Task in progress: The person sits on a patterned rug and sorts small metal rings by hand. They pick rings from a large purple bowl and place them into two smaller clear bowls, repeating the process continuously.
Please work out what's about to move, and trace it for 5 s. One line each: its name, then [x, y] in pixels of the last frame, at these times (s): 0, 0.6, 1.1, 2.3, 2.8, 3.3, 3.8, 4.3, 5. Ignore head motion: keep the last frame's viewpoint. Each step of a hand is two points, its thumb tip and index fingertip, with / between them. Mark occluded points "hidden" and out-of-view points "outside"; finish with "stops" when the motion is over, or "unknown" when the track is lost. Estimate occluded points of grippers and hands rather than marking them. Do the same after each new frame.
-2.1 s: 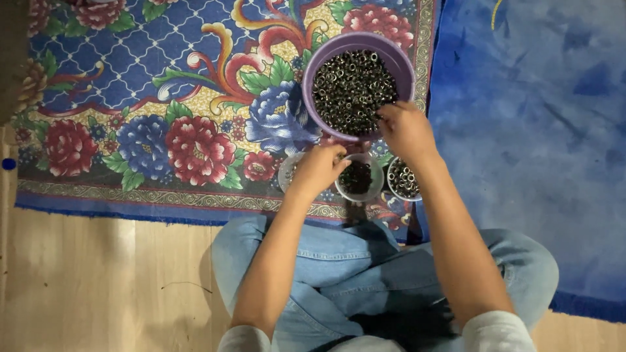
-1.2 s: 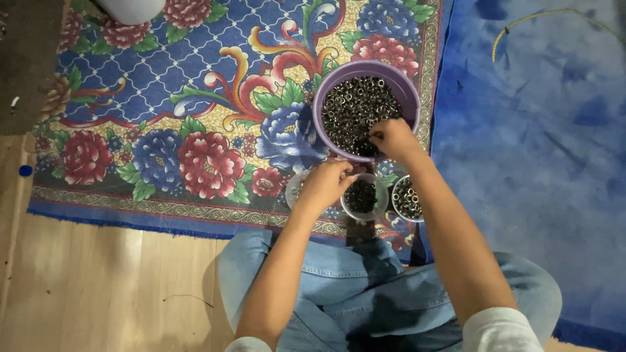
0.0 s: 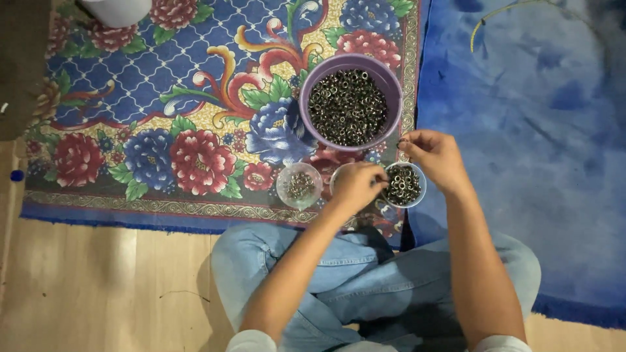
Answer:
small metal ring: [402, 143] [385, 150] [359, 163] [376, 170] [414, 174] hidden hidden hidden hidden
small metal ring: hidden hidden hidden hidden hidden hidden hidden [351, 126] [353, 161]
left hand: [386, 185]/[386, 181] [374, 179]/[377, 163] [356, 171]/[355, 164] [366, 182]/[370, 167] [356, 169]/[358, 160] [353, 182]/[356, 173] [351, 183]/[352, 173] [351, 181]/[354, 172] [349, 164]/[346, 158]
right hand: [403, 147]/[401, 140] [385, 156]/[384, 149] [363, 165]/[361, 160] [374, 175]/[374, 168] [413, 181]/[418, 173] [376, 129]/[376, 124] [355, 135]/[345, 128] [352, 132]/[348, 123] [354, 167]/[346, 157]

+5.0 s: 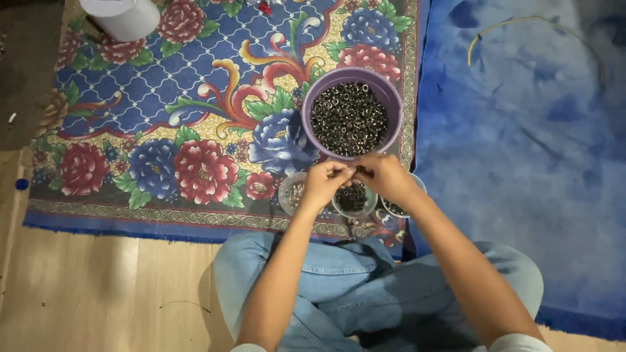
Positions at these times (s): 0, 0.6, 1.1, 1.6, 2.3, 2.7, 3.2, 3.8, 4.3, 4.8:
small metal ring: [354, 170] [365, 183] [369, 188] [363, 181] [372, 187] [368, 187] [370, 186] [367, 180] [357, 174] [361, 180]
left hand: [350, 173]/[347, 167] [365, 191]/[364, 175] [367, 196]/[372, 181] [361, 186]/[363, 173] [373, 198]/[377, 183] [369, 201]/[369, 192] [369, 195]/[372, 186] [367, 188]/[367, 175] [360, 182]/[355, 171] [360, 186]/[359, 176]
right hand: [354, 176]/[347, 166] [385, 185]/[380, 179] [385, 187]/[381, 183] [411, 185]/[408, 182] [369, 191]/[370, 186] [369, 193]/[369, 190] [375, 184]/[369, 185] [376, 178]/[367, 176] [382, 174]/[378, 168] [409, 182]/[406, 179]

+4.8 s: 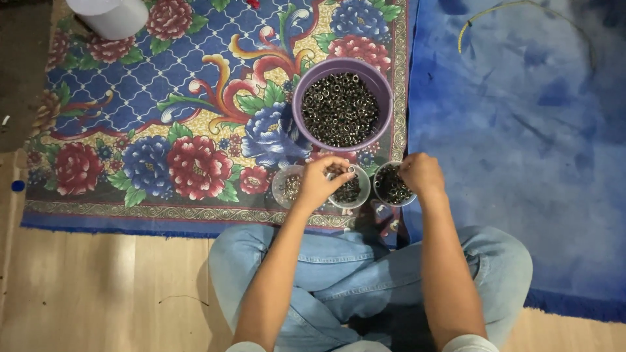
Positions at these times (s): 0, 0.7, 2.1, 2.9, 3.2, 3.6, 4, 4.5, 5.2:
small metal ring: [351, 170] [362, 177] hidden hidden hidden hidden hidden hidden hidden
small metal ring: hidden hidden hidden [347, 126] [343, 130] [340, 156] [342, 162] [343, 167] [348, 167]
left hand: [351, 176]/[349, 167] [360, 184]/[361, 171] [348, 180]/[351, 174] [343, 171]/[343, 166] [341, 162]/[339, 158] [337, 158]/[334, 156] [338, 163]/[337, 160] [340, 170]/[343, 163] [349, 169]/[348, 163]
right hand: [402, 172]/[399, 169] [371, 173]/[368, 170] [349, 137]/[347, 137] [349, 134]/[343, 124] [344, 134]/[339, 129] [341, 160]/[335, 155] [357, 160]/[346, 156] [363, 166]/[363, 162] [375, 158]/[365, 158]

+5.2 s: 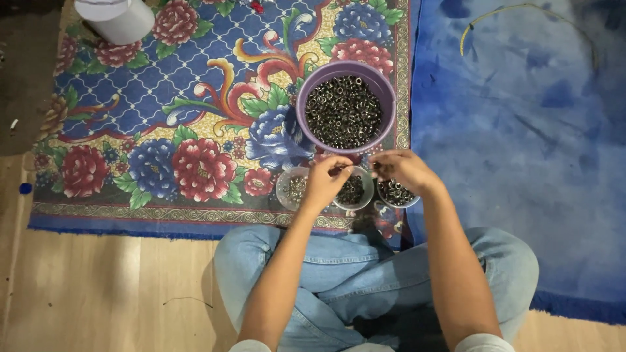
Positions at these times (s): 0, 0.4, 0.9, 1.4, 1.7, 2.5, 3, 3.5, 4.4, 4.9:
small metal ring: [351, 167] [357, 170] [356, 172] [357, 173] [363, 179] hidden hidden hidden hidden hidden
small metal ring: hidden hidden hidden hidden hidden hidden hidden hidden [343, 145] [349, 161]
left hand: [352, 169]/[351, 163] [354, 176]/[356, 164] [354, 176]/[354, 170] [356, 179]/[356, 174] [363, 185]/[364, 177] [354, 167]/[352, 152] [355, 173]/[354, 166] [352, 183]/[355, 173] [341, 154]/[341, 160] [345, 163]/[345, 155]
right hand: [378, 159]/[369, 158] [367, 168]/[352, 163] [372, 176]/[354, 166] [405, 184]/[400, 183] [397, 181]/[402, 179] [398, 200]/[408, 191] [383, 148]/[391, 144] [358, 136]/[355, 133] [346, 148]/[342, 142] [349, 171]/[347, 156]

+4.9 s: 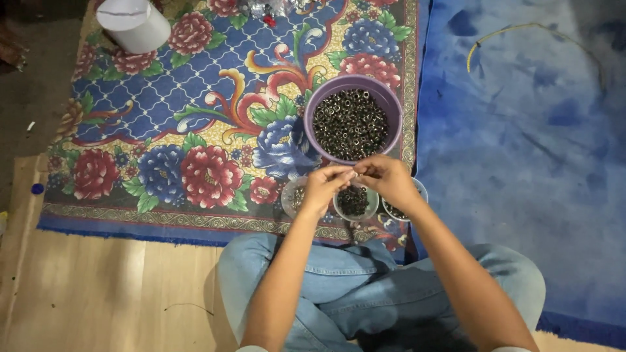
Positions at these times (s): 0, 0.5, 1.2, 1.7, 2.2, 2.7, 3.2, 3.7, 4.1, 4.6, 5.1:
small metal ring: [354, 173] [358, 185] [358, 178] [354, 178] [357, 181] [360, 183] [366, 185] [355, 176] hidden hidden hidden
left hand: [350, 174]/[350, 166] [357, 190]/[360, 185] [354, 182]/[353, 178] [352, 177]/[348, 175] [358, 181]/[354, 177] [360, 185]/[360, 181] [364, 188]/[365, 184] [353, 179]/[355, 174] [341, 157]/[342, 153] [329, 136]/[332, 139] [340, 145]/[343, 144]
right hand: [354, 182]/[352, 167] [370, 180]/[369, 163] [361, 185]/[356, 168] [379, 182]/[376, 172] [416, 188]/[408, 183] [399, 180]/[399, 175] [371, 192]/[366, 184] [409, 186]/[402, 185] [397, 186]/[395, 180] [384, 184]/[386, 174] [383, 180]/[382, 169]

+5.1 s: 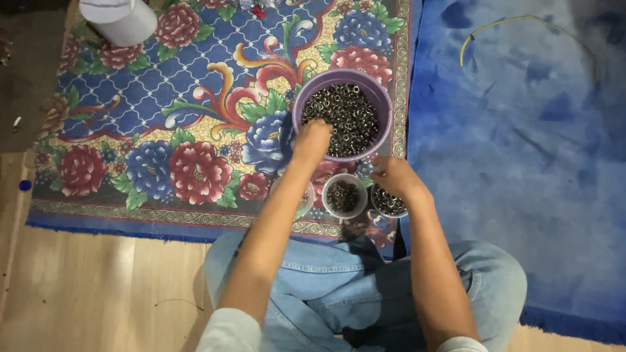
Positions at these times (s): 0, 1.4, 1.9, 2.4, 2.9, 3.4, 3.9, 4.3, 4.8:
small metal ring: hidden hidden hidden hidden hidden hidden hidden [340, 138] [348, 188]
left hand: [329, 141]/[332, 140] [319, 133]/[321, 133] [321, 135]/[322, 136] [327, 171]/[328, 168] [335, 177]/[338, 175] [331, 179]/[332, 177] stops
right hand: [372, 176]/[371, 166] [388, 191]/[394, 187] [377, 173]/[376, 174] [351, 169]/[347, 163] [342, 180]/[340, 178] [348, 152]/[347, 147] [339, 142]/[338, 143] [341, 142]/[340, 142] [347, 195]/[347, 191]

